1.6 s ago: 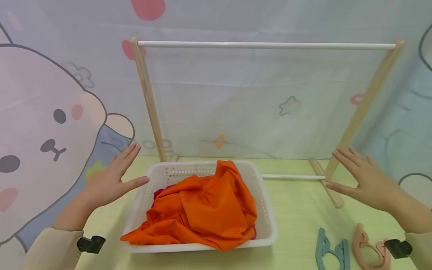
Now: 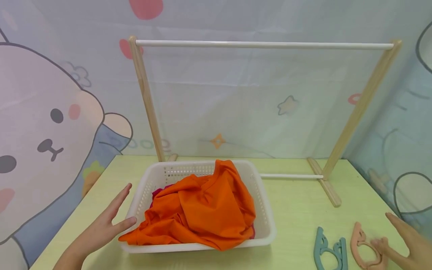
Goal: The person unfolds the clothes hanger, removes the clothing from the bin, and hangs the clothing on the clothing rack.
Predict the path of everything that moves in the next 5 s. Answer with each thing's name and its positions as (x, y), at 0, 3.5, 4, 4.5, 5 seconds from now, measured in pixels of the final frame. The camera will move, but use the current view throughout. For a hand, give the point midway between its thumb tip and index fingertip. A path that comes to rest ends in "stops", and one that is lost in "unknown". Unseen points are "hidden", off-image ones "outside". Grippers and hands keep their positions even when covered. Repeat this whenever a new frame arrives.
pink folding clothes hanger: (369, 252) hidden hidden hidden (343, 200)
left hand: (138, 197) (141, 208) (140, 208) (138, 203) (142, 189)

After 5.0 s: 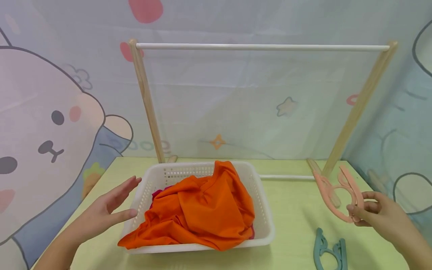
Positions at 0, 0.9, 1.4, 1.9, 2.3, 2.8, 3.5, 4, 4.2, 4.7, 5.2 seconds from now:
pink folding clothes hanger: (342, 200) (294, 184) (264, 188) (242, 192) (231, 199) (228, 205) (234, 225) (234, 242) (232, 243) (224, 237) (217, 224)
left hand: (142, 190) (172, 179) (196, 183) (215, 188) (220, 195) (220, 201) (227, 217) (224, 232) (222, 232) (211, 215) (196, 200)
right hand: (341, 197) (295, 183) (270, 187) (251, 193) (241, 198) (235, 204) (237, 202) (234, 205) (236, 211) (246, 204) (257, 199)

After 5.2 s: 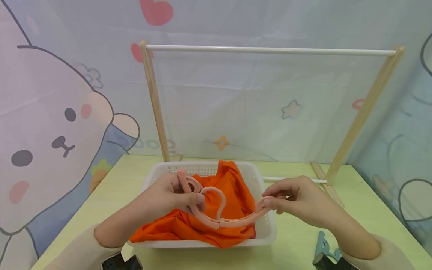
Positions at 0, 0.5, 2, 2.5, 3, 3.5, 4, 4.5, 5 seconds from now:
pink folding clothes hanger: (219, 221) (219, 210) (221, 215) (220, 212) (221, 210) (219, 207) (215, 204) (213, 201) (214, 200)
left hand: (199, 197) (192, 192) (194, 194) (193, 191) (191, 191) (192, 189) (190, 188) (191, 183) (190, 181)
right hand: (259, 198) (263, 197) (254, 216) (253, 207) (257, 194) (268, 185) (281, 177) (289, 174) (291, 173)

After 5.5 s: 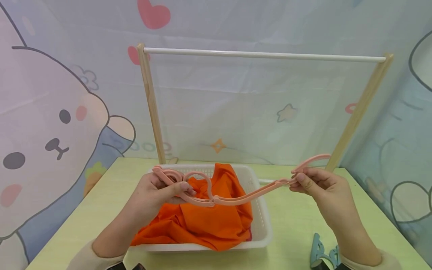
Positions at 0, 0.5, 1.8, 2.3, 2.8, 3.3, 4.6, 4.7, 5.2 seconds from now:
pink folding clothes hanger: (213, 200) (215, 199) (225, 201) (229, 205) (235, 211) (236, 209) (243, 184) stops
left hand: (188, 182) (190, 182) (200, 186) (204, 186) (213, 190) (212, 189) (209, 177) stops
right hand: (288, 174) (288, 172) (265, 167) (239, 186) (230, 210) (232, 209) (241, 185) (241, 184) (241, 181)

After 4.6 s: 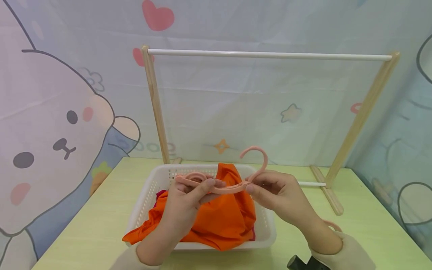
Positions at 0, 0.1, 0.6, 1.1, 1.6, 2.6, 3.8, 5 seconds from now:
pink folding clothes hanger: (246, 184) (246, 183) (246, 181) (245, 181) (250, 185) (250, 202) (256, 200) (267, 193)
left hand: (213, 177) (212, 177) (212, 177) (212, 178) (211, 182) (216, 212) (216, 198) (198, 183)
right hand: (244, 185) (244, 184) (244, 181) (243, 181) (246, 184) (245, 200) (251, 198) (261, 191)

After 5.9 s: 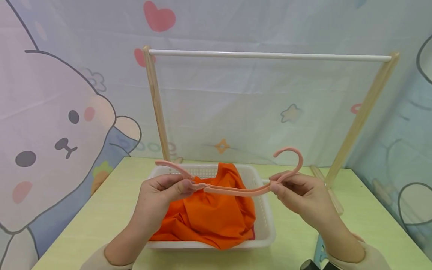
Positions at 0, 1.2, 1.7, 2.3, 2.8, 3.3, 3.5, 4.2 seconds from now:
pink folding clothes hanger: (273, 184) (272, 181) (274, 180) (286, 176) (294, 176) (298, 178) (296, 178) (292, 180)
left hand: (193, 178) (189, 168) (193, 165) (197, 155) (192, 148) (193, 153) (193, 157) (195, 172)
right hand: (267, 182) (265, 178) (267, 178) (279, 175) (287, 175) (289, 177) (288, 177) (285, 178)

